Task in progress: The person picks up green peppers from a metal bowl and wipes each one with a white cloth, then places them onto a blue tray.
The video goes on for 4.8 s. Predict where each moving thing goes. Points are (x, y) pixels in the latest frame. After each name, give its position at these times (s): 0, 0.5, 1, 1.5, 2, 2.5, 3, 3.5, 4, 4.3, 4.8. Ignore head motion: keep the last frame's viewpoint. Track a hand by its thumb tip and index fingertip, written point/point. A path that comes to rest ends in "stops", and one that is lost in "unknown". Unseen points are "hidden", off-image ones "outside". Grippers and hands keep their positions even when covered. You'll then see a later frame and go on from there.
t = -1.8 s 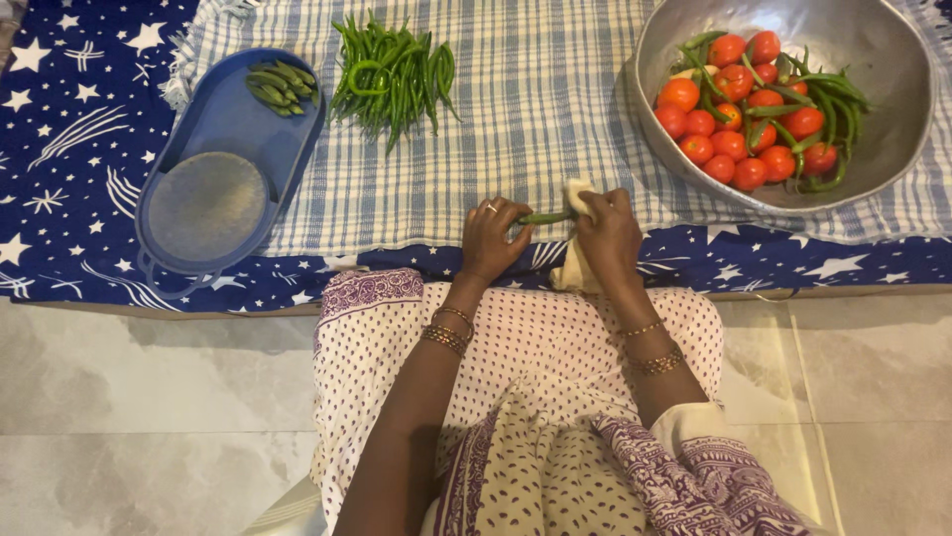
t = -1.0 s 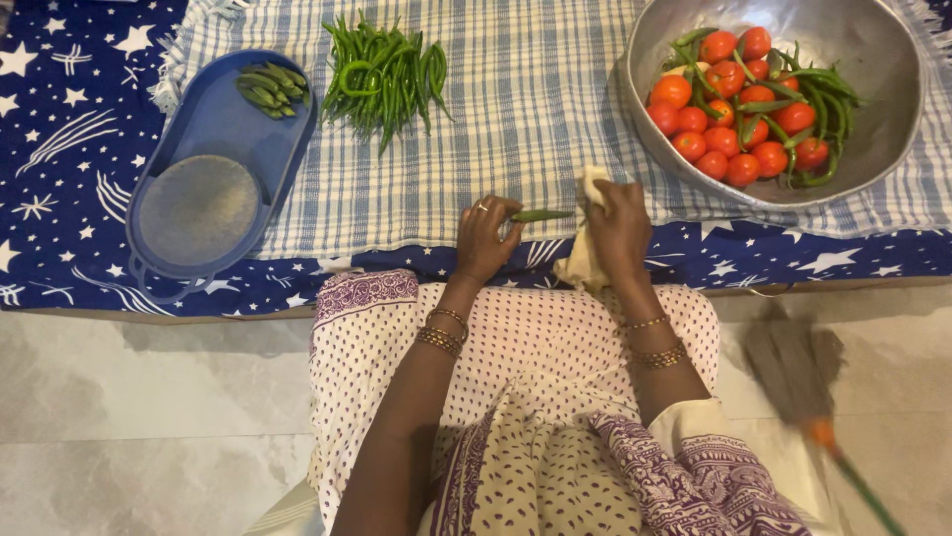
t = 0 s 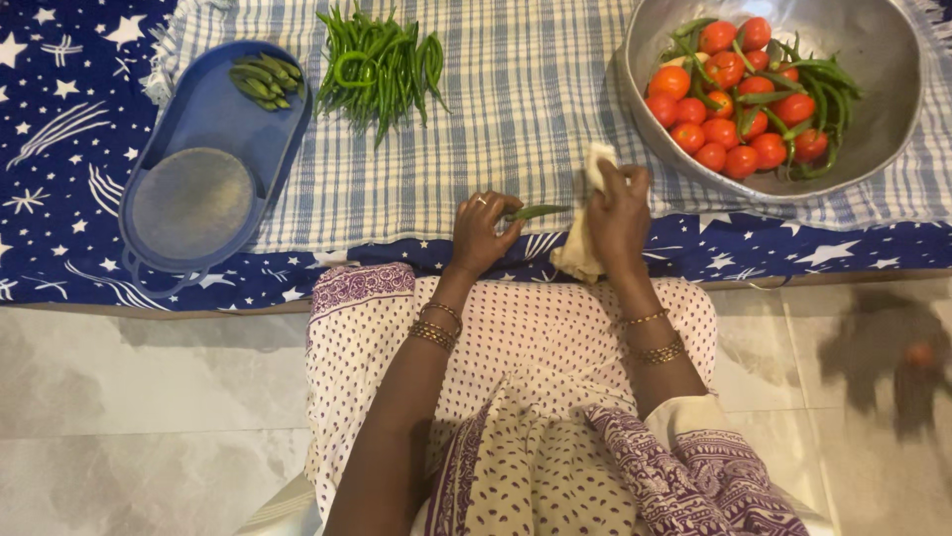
white cloth: (586, 223) (552, 244) (548, 230) (566, 243) (551, 243) (559, 241) (554, 241) (553, 240) (552, 238) (552, 247) (555, 231)
green okra-like pod: (535, 213) (529, 214) (524, 208) (526, 209) (523, 208) (484, 197) (221, 133) (244, 110) (261, 113) stops
left hand: (522, 219)/(518, 209) (524, 225)/(515, 203) (515, 217)/(510, 206) (511, 218)/(506, 207) (514, 220)/(509, 207) (487, 205)/(479, 194) (244, 134)/(223, 129) (253, 121)/(242, 113) (253, 121)/(227, 108) (254, 121)/(224, 101) (549, 51)/(552, 14)
right hand: (591, 193)/(596, 165) (558, 217)/(553, 198) (554, 219)/(552, 194) (572, 216)/(573, 195) (554, 223)/(553, 198) (565, 215)/(561, 191) (559, 217)/(552, 194) stops

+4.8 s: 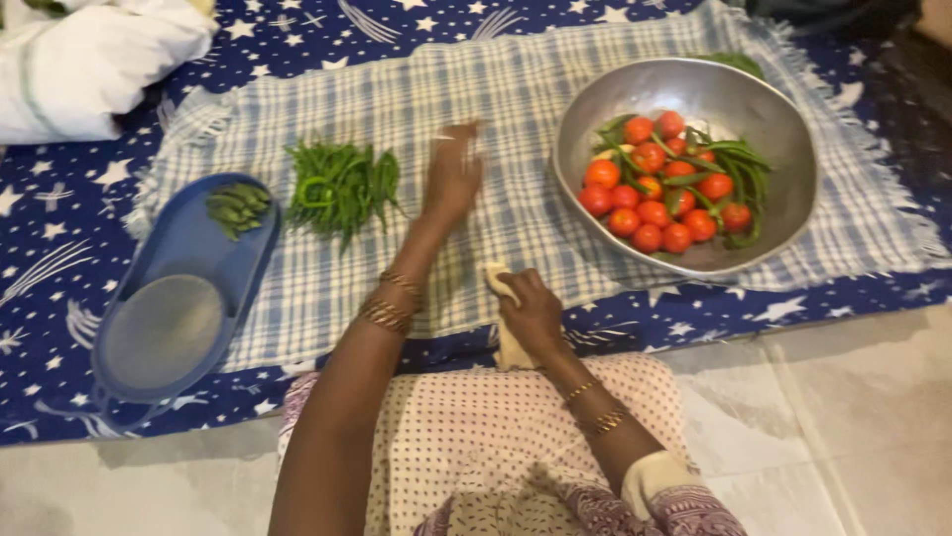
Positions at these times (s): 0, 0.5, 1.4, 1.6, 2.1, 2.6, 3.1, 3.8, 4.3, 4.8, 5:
white cloth: (507, 316) (507, 279) (503, 307) (504, 291) (514, 319) (473, 335) (514, 318) (504, 319) (485, 333) (490, 329) (478, 327)
green okra-like pod: (674, 201) (677, 193) (683, 181) (699, 180) (473, 275) (478, 275) (468, 278) (473, 281) (466, 292) (469, 285) (469, 284)
left hand: (480, 159)/(478, 129) (691, 178)/(687, 177) (682, 182)/(679, 176) (683, 191)/(678, 184) (463, 285)/(460, 274) (465, 302)/(457, 290) stops
right hand: (506, 299)/(501, 277) (513, 302)/(514, 287) (509, 293)/(506, 280) (509, 297)/(511, 294) (511, 288)/(509, 267) (469, 305)/(463, 286) (517, 271)/(517, 252) (506, 278)/(501, 257) (481, 291)/(474, 271) (489, 294)/(482, 272) (475, 298)/(466, 277)

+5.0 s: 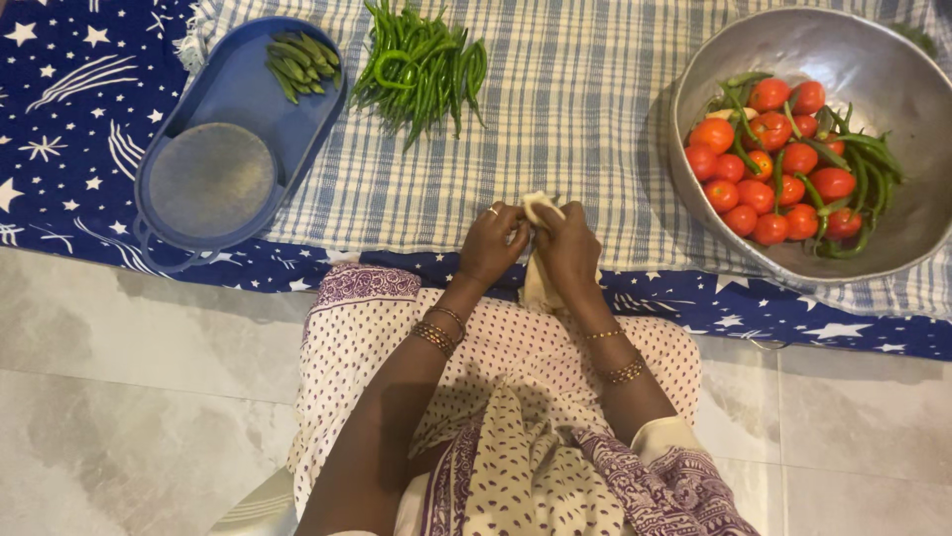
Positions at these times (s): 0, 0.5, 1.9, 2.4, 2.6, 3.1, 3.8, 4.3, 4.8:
white cloth: (537, 261) (558, 260) (579, 268) (559, 269) (582, 270) (559, 269) (549, 268) (567, 267) (567, 270)
right hand: (542, 230)/(538, 206) (571, 220)/(570, 196) (591, 226)/(593, 203) (571, 225)/(570, 204) (597, 223)/(597, 199) (566, 227)/(565, 206) (554, 236)/(552, 214) (575, 227)/(574, 203) (576, 234)/(575, 212)

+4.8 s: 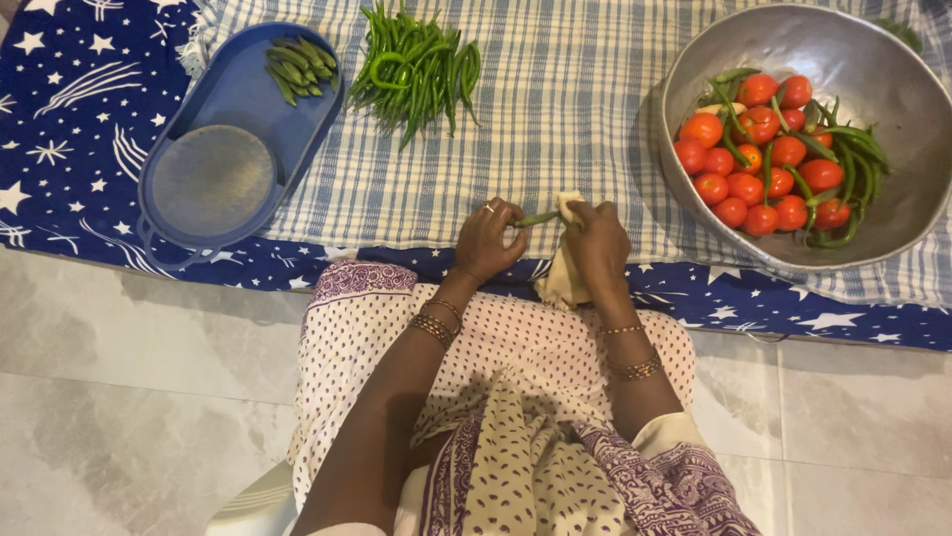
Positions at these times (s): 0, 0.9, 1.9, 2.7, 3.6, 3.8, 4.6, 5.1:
white cloth: (562, 264) (565, 264) (564, 260) (565, 263) (572, 263) (535, 264) (534, 266) (557, 265)
right hand: (571, 227)/(570, 205) (577, 222)/(579, 199) (572, 224)/(576, 197) (577, 223)/(580, 200) (584, 222)/(589, 195) (537, 238)/(540, 208) (540, 236)/(542, 211) (567, 230)/(570, 208)

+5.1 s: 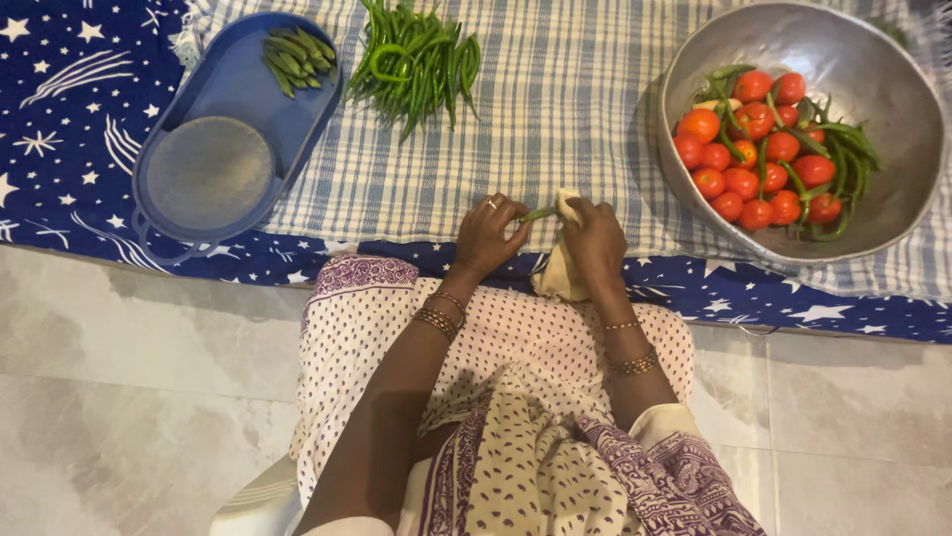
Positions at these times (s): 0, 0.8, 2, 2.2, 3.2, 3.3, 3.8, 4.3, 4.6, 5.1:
white cloth: (559, 258) (534, 265) (559, 265) (574, 265) (557, 253) (538, 253) (549, 258) (550, 252) (530, 255) (563, 257)
right hand: (569, 222)/(572, 201) (540, 242)/(541, 214) (567, 229)/(576, 211) (588, 224)/(599, 205) (571, 225)/(575, 210) (548, 230)/(550, 214) (560, 230)/(564, 216) (564, 223)/(567, 208) (537, 232)/(540, 215) (579, 225)/(584, 211)

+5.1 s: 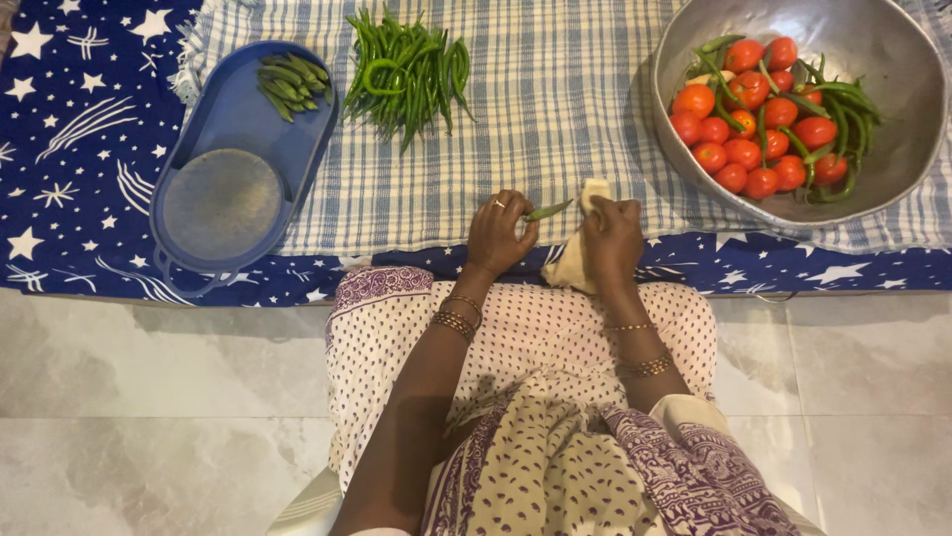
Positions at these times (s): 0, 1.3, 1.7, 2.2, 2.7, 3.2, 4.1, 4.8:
white cloth: (576, 249) (581, 235) (578, 231) (575, 232) (571, 233) (575, 233) (575, 233) (590, 222)
green okra-like pod: (547, 211) (534, 210) (339, 157) (237, 95) (253, 96) (267, 107) (305, 95) (305, 95)
left hand: (532, 220)/(527, 214) (523, 218)/(517, 208) (357, 153)/(349, 145) (252, 104)/(237, 95) (273, 104)/(258, 99) (269, 116)/(247, 100) (683, 83)/(695, 62) (800, 151)/(800, 145)
right hand: (588, 215)/(591, 200) (588, 200)/(589, 183) (588, 196)/(586, 179) (588, 196)/(586, 179) (585, 197)/(583, 180) (587, 198)/(586, 180) (587, 190)/(593, 175) (596, 194)/(599, 174)

